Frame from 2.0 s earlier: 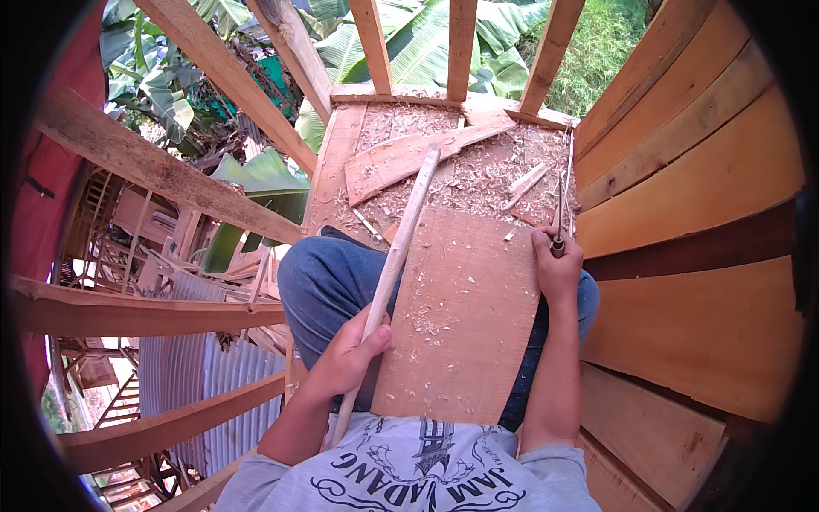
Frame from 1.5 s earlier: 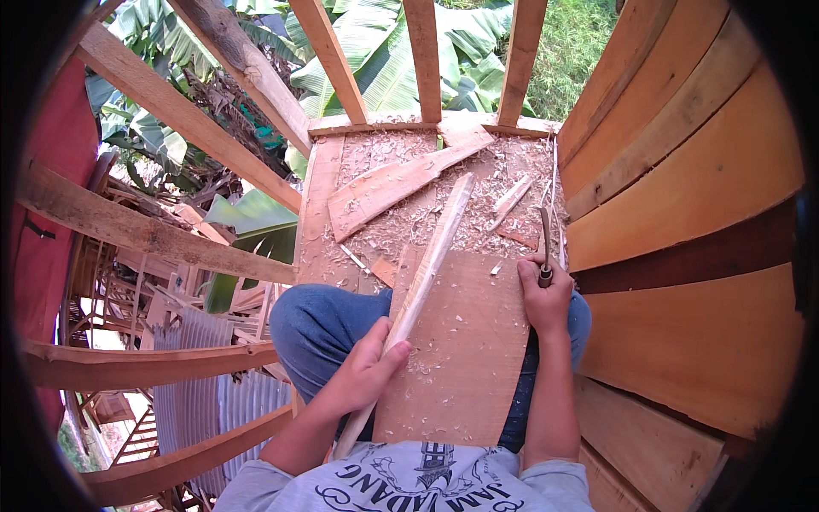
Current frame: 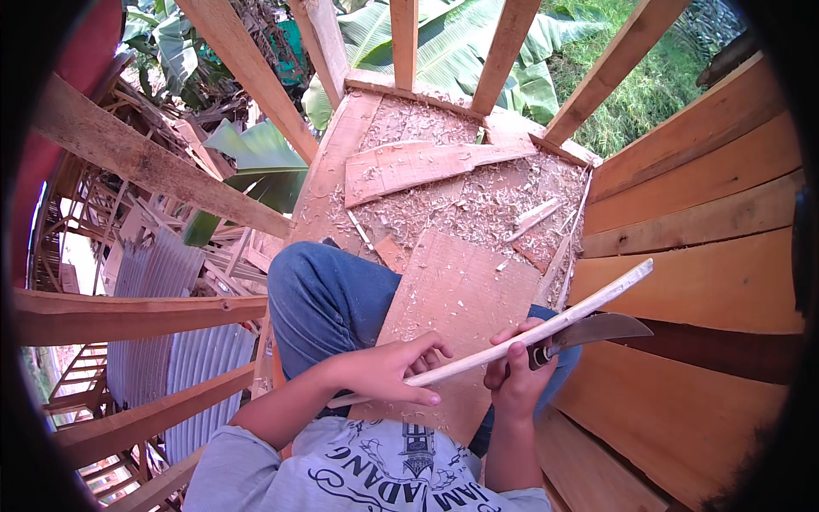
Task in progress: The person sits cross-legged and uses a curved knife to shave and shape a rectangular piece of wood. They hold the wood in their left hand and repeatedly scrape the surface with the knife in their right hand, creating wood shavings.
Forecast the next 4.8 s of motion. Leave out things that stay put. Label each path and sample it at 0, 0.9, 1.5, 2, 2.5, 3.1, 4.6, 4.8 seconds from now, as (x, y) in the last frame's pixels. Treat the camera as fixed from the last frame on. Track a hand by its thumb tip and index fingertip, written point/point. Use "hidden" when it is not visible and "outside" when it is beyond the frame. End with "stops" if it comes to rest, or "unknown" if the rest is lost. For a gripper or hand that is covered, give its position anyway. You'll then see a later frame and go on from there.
long pale wooden slat: (512, 346) (521, 287) (512, 310) (511, 303) (519, 293) (524, 307) (535, 316) (529, 307)
curved knife: (582, 333) (458, 366) (595, 305) (532, 308) (460, 367) (495, 354) (516, 345) (529, 323)
left hand: (441, 399)/(449, 364) (434, 397)/(441, 374) (422, 421)/(416, 414) (425, 419)/(414, 407) (427, 414)/(423, 403) (433, 420)/(423, 408) (426, 415)/(418, 401) (421, 415)/(414, 403)
right hand: (514, 341)/(522, 326) (461, 380)/(492, 386) (579, 322)/(583, 351) (528, 324)/(545, 349) (461, 377)/(513, 381) (497, 367)/(531, 373) (498, 364)/(522, 368) (519, 348)/(535, 354)

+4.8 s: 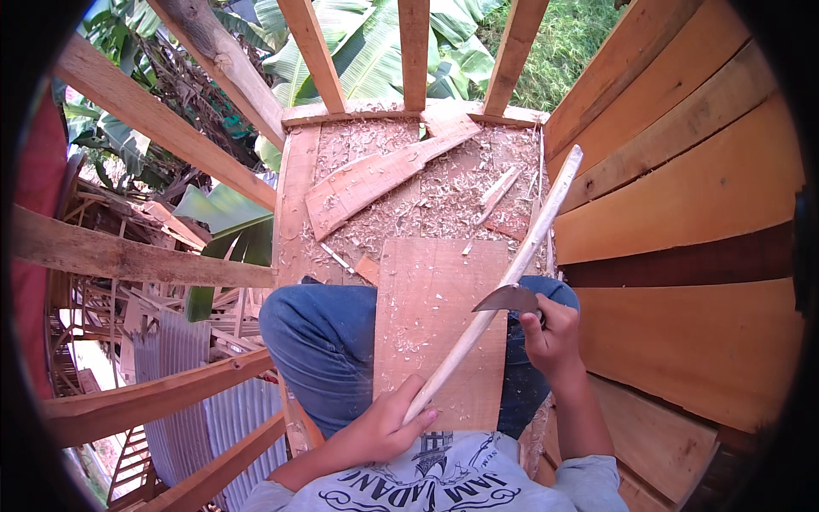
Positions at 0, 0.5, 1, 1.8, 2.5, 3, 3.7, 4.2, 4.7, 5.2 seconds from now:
curved knife: (512, 298) (506, 299) (446, 381) (451, 364) (515, 288) (459, 359) (516, 286) (539, 277) (490, 332) (462, 372)
right hand: (507, 325)/(529, 326) (492, 336)/(513, 333) (481, 351)/(507, 346) (476, 350)/(502, 341) (497, 327)/(514, 326) (497, 338)/(509, 332) (501, 330)/(523, 330) (507, 327)/(531, 326) (492, 350)/(522, 344) (499, 350)/(525, 345)

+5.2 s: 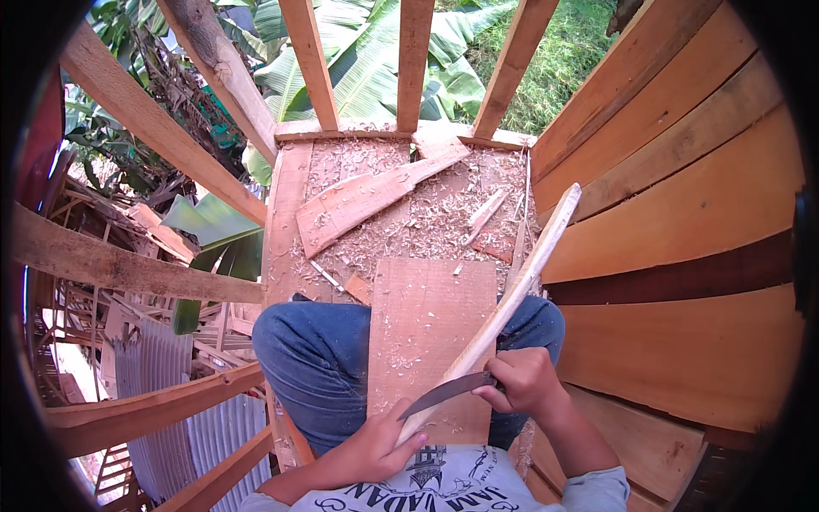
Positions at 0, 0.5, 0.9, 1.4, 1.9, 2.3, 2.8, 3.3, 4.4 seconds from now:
long pale wooden slat: (504, 312) (512, 321) (495, 316) (498, 324) (466, 315) (452, 316) (446, 313) (456, 307) (482, 314)
curved knife: (453, 388) (506, 339) (482, 341) (451, 388) (482, 342) (424, 375) (539, 293) (527, 289) (509, 320)
left hand: (425, 439)/(417, 421) (424, 440)/(419, 421) (416, 430)/(410, 407) (410, 430)/(398, 412) (397, 410)/(376, 394) (393, 407)/(374, 391) (390, 405)/(372, 390) (403, 412)/(385, 395) (428, 430)/(412, 414)
right hand: (488, 366)/(512, 361) (517, 340)/(530, 344) (502, 342)/(522, 350) (493, 360)/(511, 358) (484, 360)/(507, 366) (442, 385)/(470, 384) (531, 315)/(548, 333) (511, 319)/(533, 335) (515, 338)/(537, 352)

